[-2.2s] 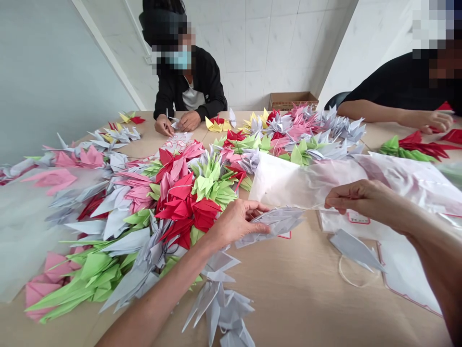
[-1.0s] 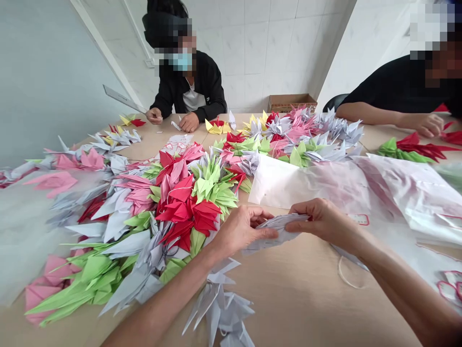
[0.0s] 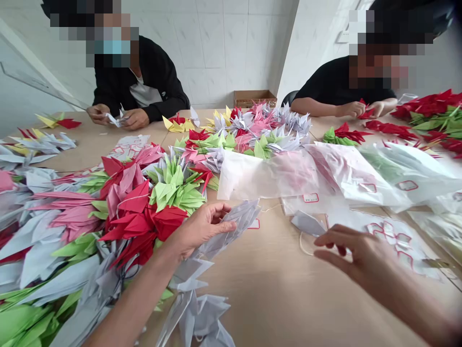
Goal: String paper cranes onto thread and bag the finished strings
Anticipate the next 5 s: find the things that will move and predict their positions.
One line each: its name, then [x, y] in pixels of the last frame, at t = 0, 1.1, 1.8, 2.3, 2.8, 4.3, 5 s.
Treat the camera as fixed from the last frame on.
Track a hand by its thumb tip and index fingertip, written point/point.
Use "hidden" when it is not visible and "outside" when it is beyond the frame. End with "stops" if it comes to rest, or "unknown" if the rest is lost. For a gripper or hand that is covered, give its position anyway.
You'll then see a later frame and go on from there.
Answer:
stack of grey paper cranes: [231, 227] [225, 237] [226, 234] [220, 234] [222, 238] [222, 218] [225, 229]
single grey paper crane: [308, 225] [266, 191] [257, 193] [259, 193] [261, 196] [277, 189] [270, 183]
white thread: [305, 250] [250, 221] [285, 173] hidden hidden hidden hidden
left hand: [242, 225]/[241, 216] [265, 198]/[260, 191] [252, 198]/[249, 189] [254, 194]/[251, 191] [254, 197]/[251, 192] [242, 199]/[244, 204] [243, 187]/[257, 210]
right hand: [315, 245]/[317, 245] [253, 161]/[259, 173] [288, 157]/[299, 168] unknown

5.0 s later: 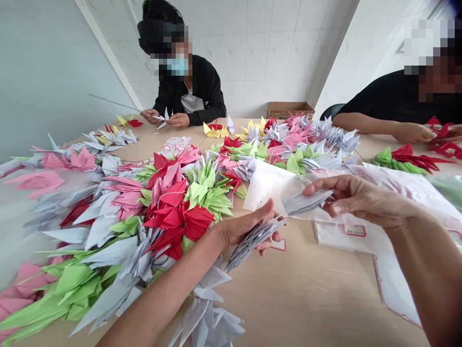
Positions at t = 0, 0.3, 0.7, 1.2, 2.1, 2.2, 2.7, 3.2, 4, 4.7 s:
stack of grey paper cranes: [253, 242] [258, 253] [259, 256] [263, 249] [262, 249] [261, 248] [262, 243] [261, 244] [268, 228] [277, 222]
single grey paper crane: [307, 201] [310, 196] [307, 208] [308, 206] [310, 200] [310, 199] [305, 206] [302, 212] [303, 214] [307, 221]
left hand: [278, 202]/[289, 229] [285, 258]/[295, 231] [284, 254]/[292, 226] [284, 245]/[290, 217] [274, 242]/[283, 230] [273, 239]/[280, 231] [274, 235]/[281, 235] [274, 236]/[278, 232] [279, 221]/[283, 226] [278, 220]/[286, 228]
right hand: [324, 209]/[304, 195] [315, 192]/[317, 200] [308, 196]/[335, 205] [312, 196]/[334, 206] [313, 187]/[330, 199] [314, 187]/[330, 200] [313, 199]/[314, 208] [311, 207]/[313, 215] [321, 212]/[321, 216] [310, 215]/[315, 222]

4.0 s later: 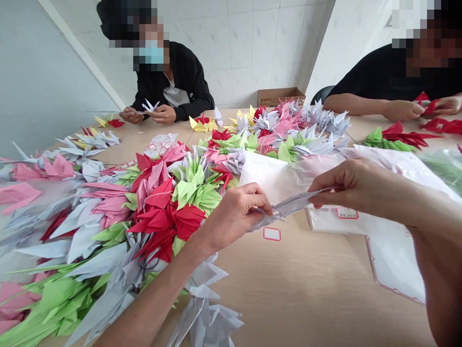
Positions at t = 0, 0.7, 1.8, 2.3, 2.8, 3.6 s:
stack of grey paper cranes: [258, 222] [268, 215] [275, 217] [276, 220] [274, 229] [263, 221]
single grey paper crane: [295, 203] [297, 211] [302, 215] [303, 214] [302, 217] hidden
left hand: [270, 214]/[273, 219] [268, 212]/[277, 220] [274, 215]/[280, 223] [277, 219]/[283, 224] [276, 223]/[287, 219] [278, 221]/[275, 204]
right hand: [312, 201]/[312, 204] [300, 205]/[306, 211] [308, 201]/[317, 216] [317, 202]/[325, 215] [300, 204]/[305, 215] [289, 206]/[290, 205]

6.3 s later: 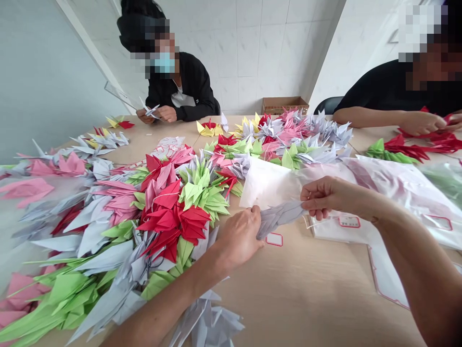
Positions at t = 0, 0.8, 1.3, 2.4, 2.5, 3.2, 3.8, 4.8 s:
stack of grey paper cranes: [274, 219] [275, 216] [262, 229] [260, 230] [260, 228] [263, 225] [261, 217] [274, 216]
white thread: [309, 222] [308, 221] [304, 222] hidden hidden hidden [294, 211] [301, 199]
left hand: [260, 244]/[258, 221] [262, 229]/[269, 204] [276, 227]/[273, 218] [277, 231]/[268, 209] [278, 230]/[270, 212] [281, 219]/[275, 216] [275, 205]/[269, 204] [293, 243]/[280, 210]
right hand: [301, 210]/[307, 211] [301, 213]/[306, 210] [297, 214]/[300, 215] [281, 223]/[281, 223] [281, 221]/[281, 221] [277, 215]/[277, 215] [296, 208]/[296, 217] [298, 191]/[304, 204]

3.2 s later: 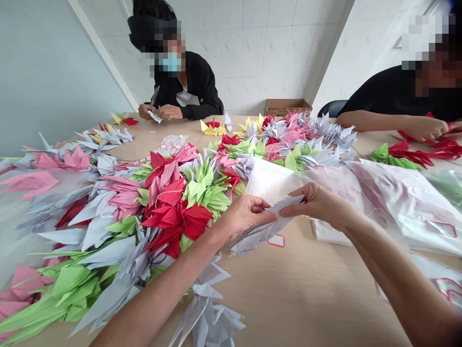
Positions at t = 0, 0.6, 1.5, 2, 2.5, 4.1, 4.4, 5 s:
stack of grey paper cranes: [266, 225] [265, 217] [277, 216] [277, 215] [275, 215] [248, 207] [257, 198] [273, 205]
white thread: hidden [297, 213] [305, 201] [308, 198] [308, 199] [300, 227] [313, 260] [313, 260]
left hand: [284, 219]/[278, 216] [279, 205]/[273, 204] [296, 244]/[284, 211] [285, 233]/[277, 222] [284, 232]/[274, 222] [271, 197]/[261, 191] [280, 204]/[265, 194] [276, 227]/[270, 207]
right hand: [280, 215]/[280, 216] [300, 210]/[299, 219] [303, 192]/[308, 205] [307, 193]/[311, 203] [309, 195]/[314, 204] [330, 192]/[320, 185] [294, 195]/[292, 182] [289, 185]/[295, 190]

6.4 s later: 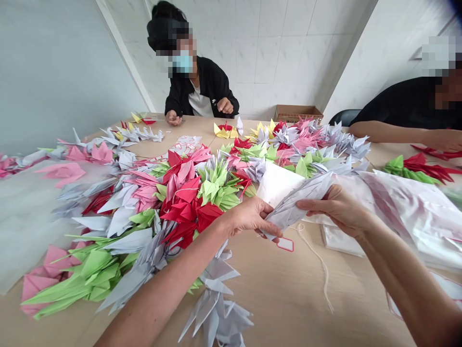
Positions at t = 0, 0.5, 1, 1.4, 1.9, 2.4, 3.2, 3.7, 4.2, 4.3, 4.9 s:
stack of grey paper cranes: [296, 204] [293, 207] [287, 216] [285, 222] [276, 211] [276, 206] [290, 220] [298, 234] [302, 240] [301, 240] [291, 229]
white thread: [323, 265] [323, 265] [323, 265] [323, 265] [324, 263] [318, 283] [292, 222] [310, 203] [316, 196] [315, 197] [291, 230]
left hand: [290, 237]/[284, 231] [294, 224]/[285, 223] [297, 230]/[286, 190] [297, 239]/[302, 197] [290, 210]/[276, 182] [285, 200]/[273, 180] [303, 222]/[301, 188] [312, 244]/[315, 200] [311, 251]/[316, 196] [310, 250]/[318, 200] [305, 229]/[296, 191]
right hand: [299, 203]/[296, 198] [296, 206]/[294, 202] [291, 203]/[288, 204] [297, 213]/[291, 211] [300, 209]/[301, 220] [298, 242]/[297, 256] [296, 226]/[298, 236] [315, 198]/[320, 205] [323, 191]/[328, 197] [324, 193]/[328, 198] [299, 223]/[305, 235]

